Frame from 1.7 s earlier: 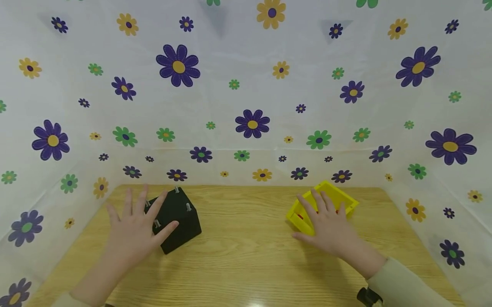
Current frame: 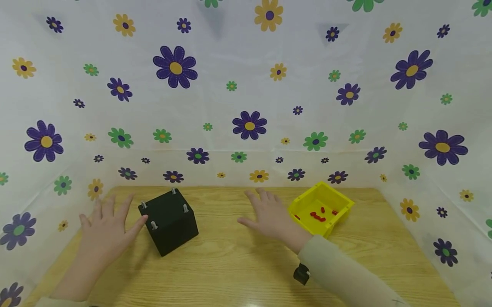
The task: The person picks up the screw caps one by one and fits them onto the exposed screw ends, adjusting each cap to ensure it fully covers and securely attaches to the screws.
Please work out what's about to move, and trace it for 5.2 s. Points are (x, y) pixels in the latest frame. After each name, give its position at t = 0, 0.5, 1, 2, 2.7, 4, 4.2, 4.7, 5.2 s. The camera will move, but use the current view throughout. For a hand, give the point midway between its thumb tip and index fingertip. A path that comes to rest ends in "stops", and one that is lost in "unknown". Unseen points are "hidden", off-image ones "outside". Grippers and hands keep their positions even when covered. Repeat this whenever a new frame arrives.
black box with four screws: (169, 222) (169, 222) (169, 222) (169, 222) (170, 223) (185, 224) (188, 224) (195, 225) (200, 227)
left hand: (139, 201) (140, 204) (142, 206) (144, 207) (146, 209) (163, 207) (165, 207) (172, 207) (179, 207)
right hand: (235, 201) (219, 203) (200, 206) (185, 212) (185, 216) (199, 214) (201, 213) (205, 214) (211, 218)

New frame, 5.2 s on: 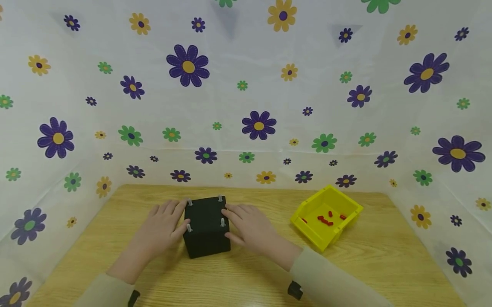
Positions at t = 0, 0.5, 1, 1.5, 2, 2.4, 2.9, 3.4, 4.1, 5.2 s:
black box with four screws: (207, 226) (213, 227) (219, 229) (225, 232) (231, 235) stops
left hand: (186, 206) (193, 205) (199, 206) (205, 208) (211, 210) (211, 211) (212, 212) (209, 213) (226, 207) (259, 206)
right hand: (218, 217) (224, 221) (229, 224) (234, 228) (241, 230) (242, 230) (246, 231) (249, 232) (264, 227) (287, 218)

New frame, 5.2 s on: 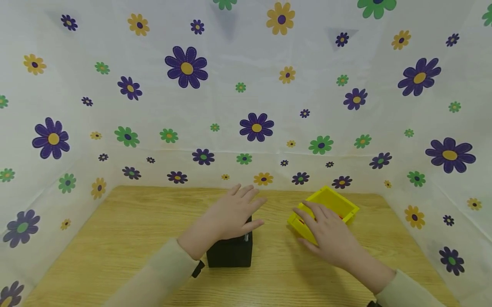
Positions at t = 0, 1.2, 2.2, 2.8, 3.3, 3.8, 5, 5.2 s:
left hand: (257, 207) (283, 210) (298, 208) (301, 206) (299, 210) (297, 212) (290, 219) (289, 220)
right hand: (285, 219) (310, 216) (320, 216) (322, 217) (323, 219) (328, 220) (323, 221) (322, 220)

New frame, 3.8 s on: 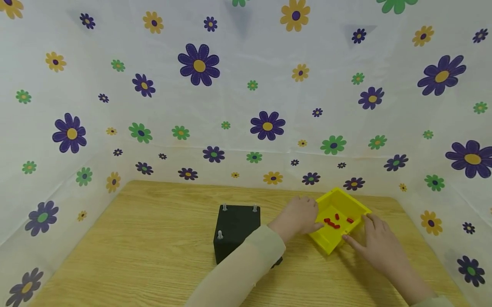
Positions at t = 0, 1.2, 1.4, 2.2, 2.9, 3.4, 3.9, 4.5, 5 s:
yellow plastic bin of red caps: (334, 220) (331, 221) (330, 222) (326, 225) (319, 229) (315, 231) (311, 234) (307, 235) (306, 237)
left hand: (306, 212) (299, 219) (298, 220) (295, 226) (292, 235) (289, 241) (285, 249) (283, 254) (282, 257)
right hand: (339, 222) (334, 222) (333, 222) (329, 224) (324, 225) (321, 225) (318, 226) (314, 227) unknown

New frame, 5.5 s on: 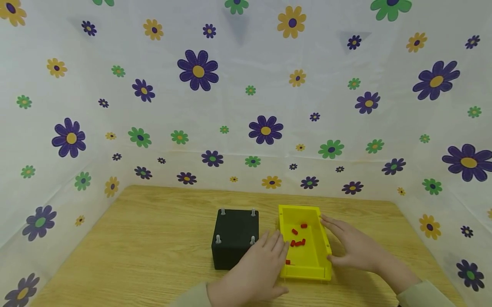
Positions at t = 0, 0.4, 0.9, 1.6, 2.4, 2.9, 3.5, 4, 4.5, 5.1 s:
left hand: (280, 261) (278, 251) (267, 226) (246, 211) (221, 201) (218, 209) stops

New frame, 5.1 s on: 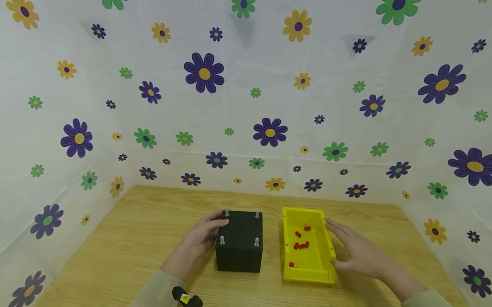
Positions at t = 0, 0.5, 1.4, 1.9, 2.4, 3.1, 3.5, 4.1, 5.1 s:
right hand: (313, 235) (313, 235) (309, 229) (304, 229) (298, 229) (290, 233) (289, 235) (286, 238) (283, 236)

